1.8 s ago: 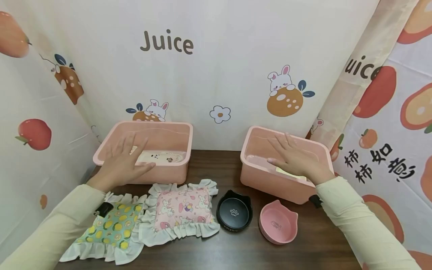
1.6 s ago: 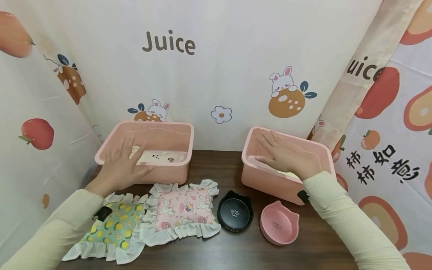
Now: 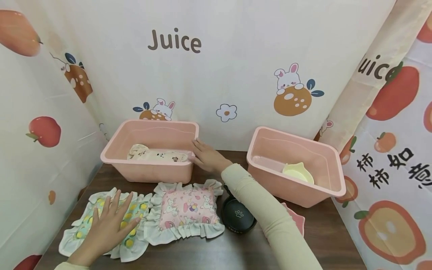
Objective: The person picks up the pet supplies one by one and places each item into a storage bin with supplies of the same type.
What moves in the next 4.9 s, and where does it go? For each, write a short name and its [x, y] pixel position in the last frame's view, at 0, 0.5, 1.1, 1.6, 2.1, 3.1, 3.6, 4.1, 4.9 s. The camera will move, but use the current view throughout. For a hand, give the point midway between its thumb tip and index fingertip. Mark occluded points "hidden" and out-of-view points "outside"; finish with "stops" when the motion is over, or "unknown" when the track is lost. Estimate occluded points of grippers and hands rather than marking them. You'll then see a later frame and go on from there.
green lemon-print ruffled pillow: [110, 222] [110, 222] [110, 222] [110, 222] [110, 222] [113, 220] [111, 222] [109, 216] [107, 178]
left hand: [135, 207] [134, 207] [127, 207] [129, 222] [128, 224] [124, 225] [123, 226] [117, 219] [118, 184]

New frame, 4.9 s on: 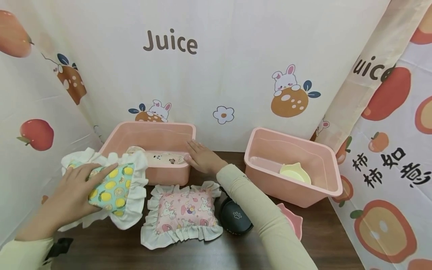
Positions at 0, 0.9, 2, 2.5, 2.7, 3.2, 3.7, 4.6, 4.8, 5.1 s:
green lemon-print ruffled pillow: [100, 186] [123, 141] [141, 134] [150, 141] [150, 143] [151, 148] [153, 151] [155, 153] stops
left hand: [114, 188] [129, 142] [151, 134] [158, 141] [159, 143] [159, 149] [160, 151] [163, 156] stops

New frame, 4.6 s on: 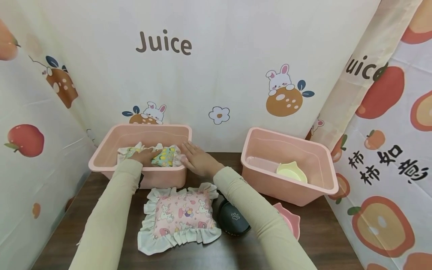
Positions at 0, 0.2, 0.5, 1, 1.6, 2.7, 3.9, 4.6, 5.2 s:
left hand: [159, 158] [160, 157] [160, 156] [160, 158] [160, 158] [158, 150] [167, 184] [179, 210] [183, 214]

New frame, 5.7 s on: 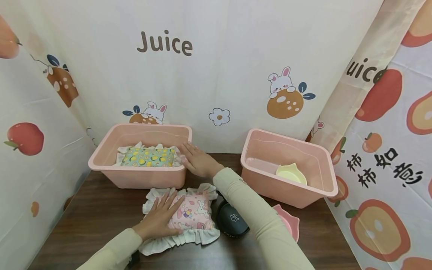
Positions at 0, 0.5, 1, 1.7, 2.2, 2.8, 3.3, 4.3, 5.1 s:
pink bunny-print ruffled pillow: [180, 215] [180, 215] [180, 214] [174, 220] [165, 220] [149, 215] [137, 206] [123, 169] [128, 141]

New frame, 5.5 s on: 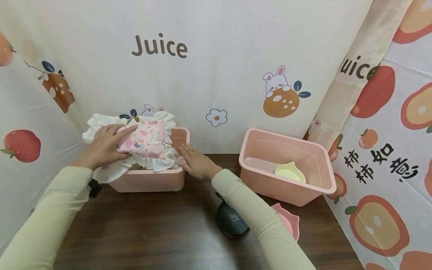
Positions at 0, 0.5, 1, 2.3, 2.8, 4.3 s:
pink bunny-print ruffled pillow: [134, 140] [141, 147] [146, 153] [145, 156] hidden [143, 153]
left hand: [132, 141] [141, 146] [145, 155] [152, 155] unknown

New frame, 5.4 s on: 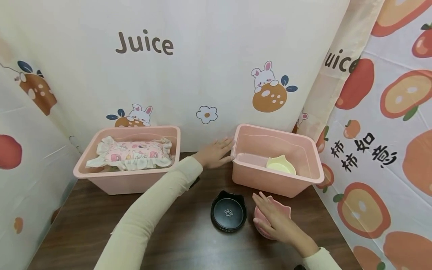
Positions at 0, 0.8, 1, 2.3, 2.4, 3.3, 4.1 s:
right hand: [254, 210] [255, 221] [255, 221] [226, 228] [225, 229] [225, 233] [228, 240]

